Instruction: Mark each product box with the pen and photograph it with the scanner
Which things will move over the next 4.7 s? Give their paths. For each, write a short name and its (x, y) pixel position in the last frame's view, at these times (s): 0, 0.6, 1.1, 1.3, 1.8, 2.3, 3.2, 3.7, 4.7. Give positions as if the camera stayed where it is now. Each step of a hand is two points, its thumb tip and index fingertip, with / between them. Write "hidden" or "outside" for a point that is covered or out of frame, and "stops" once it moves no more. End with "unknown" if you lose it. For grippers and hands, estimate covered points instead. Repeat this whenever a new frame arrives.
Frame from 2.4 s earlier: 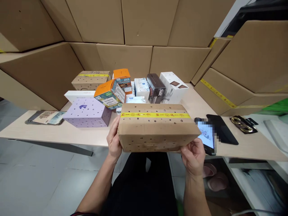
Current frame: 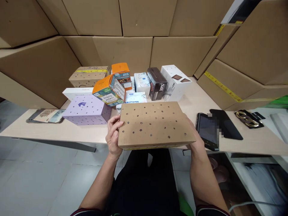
dotted brown cardboard box with yellow tape: (154, 125) (151, 126) (150, 127) (149, 126) (148, 126) (147, 126) (147, 125) (146, 125) (149, 127)
black and clear pen: hidden (243, 124) (197, 123) (202, 116) (199, 114) (201, 111) (194, 112) (194, 112) hidden
right hand: (175, 120)/(176, 120) (256, 121)/(250, 124) (170, 114)/(170, 109) (167, 110)/(169, 111) (166, 111)/(168, 116) (167, 109)/(169, 115) (163, 112)/(166, 117) (163, 112)/(166, 117) (175, 124)/(172, 121)

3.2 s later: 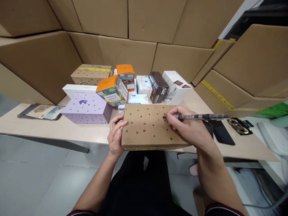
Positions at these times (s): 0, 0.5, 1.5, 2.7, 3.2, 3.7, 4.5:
rugged black handheld scanner: (209, 128) (209, 128) (209, 128) (203, 133) (223, 149) (198, 168) (186, 157)
left hand: (119, 130)/(127, 123) (119, 130)/(126, 123) (119, 130)/(127, 123) (120, 128)/(127, 121) (111, 130)/(121, 119) (164, 168)/(166, 142) (175, 162)/(164, 132)
right hand: (167, 115)/(169, 120) (167, 114)/(169, 120) (175, 127)/(171, 125) (190, 137)/(208, 130) (210, 153)/(233, 144) (169, 170)/(203, 160) (165, 164)/(192, 152)

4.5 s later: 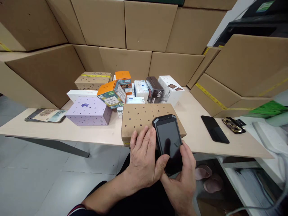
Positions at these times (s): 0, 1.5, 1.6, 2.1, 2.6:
left hand: (167, 155)/(156, 128) (160, 157)/(157, 132) (160, 157)/(156, 132) (153, 147)/(149, 128) (153, 143)/(151, 129)

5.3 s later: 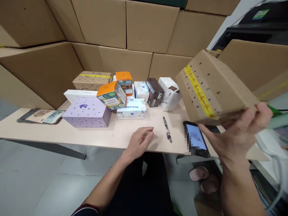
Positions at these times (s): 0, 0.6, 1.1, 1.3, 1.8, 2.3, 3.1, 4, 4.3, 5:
white Su-per Meal box: (170, 93) (170, 93) (171, 94) (183, 92) (151, 127) (151, 121) (147, 135) (149, 134) (148, 130) (146, 132)
left hand: (150, 133)/(153, 129) (154, 137)/(157, 134) (152, 134)/(154, 135) (150, 134)/(153, 132) (121, 130)/(123, 120) (122, 128)/(127, 118) (122, 129)/(127, 123) (130, 126)/(129, 114) (131, 138)/(122, 118) (131, 143)/(119, 123)

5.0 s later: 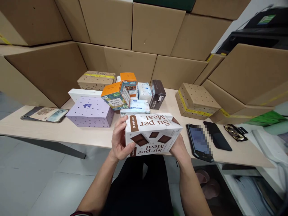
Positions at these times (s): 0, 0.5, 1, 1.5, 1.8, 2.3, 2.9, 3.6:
black and clear pen: hidden (206, 134) (222, 138) (203, 123) (198, 121) (197, 119) (241, 133) hidden
white Su-per Meal box: (152, 134) (153, 130) (159, 129) (157, 128) (157, 129) (157, 129) (157, 130) (155, 125)
left hand: (135, 145)/(125, 124) (138, 140)/(139, 129) (155, 135)/(157, 125) (158, 135)/(158, 126) (158, 135)/(158, 127) (158, 135)/(157, 128) (157, 135)/(156, 128) (158, 131)/(156, 122)
right hand: (161, 132)/(161, 122) (197, 132)/(202, 125) (196, 124)/(185, 116) (172, 121)/(170, 123) (170, 120)/(168, 125) (169, 121)/(169, 127) (210, 122)/(206, 124) unknown

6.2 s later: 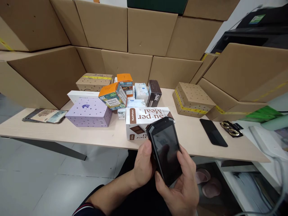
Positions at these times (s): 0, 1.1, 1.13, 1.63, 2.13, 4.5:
rugged black handheld scanner: (166, 151) (164, 150) (164, 150) (165, 150) hidden (199, 138)
left hand: (145, 139)/(165, 138) (149, 141)/(162, 139) (149, 141)/(162, 139) (150, 140)/(163, 138) (152, 150)/(159, 131) (137, 125)/(137, 121)

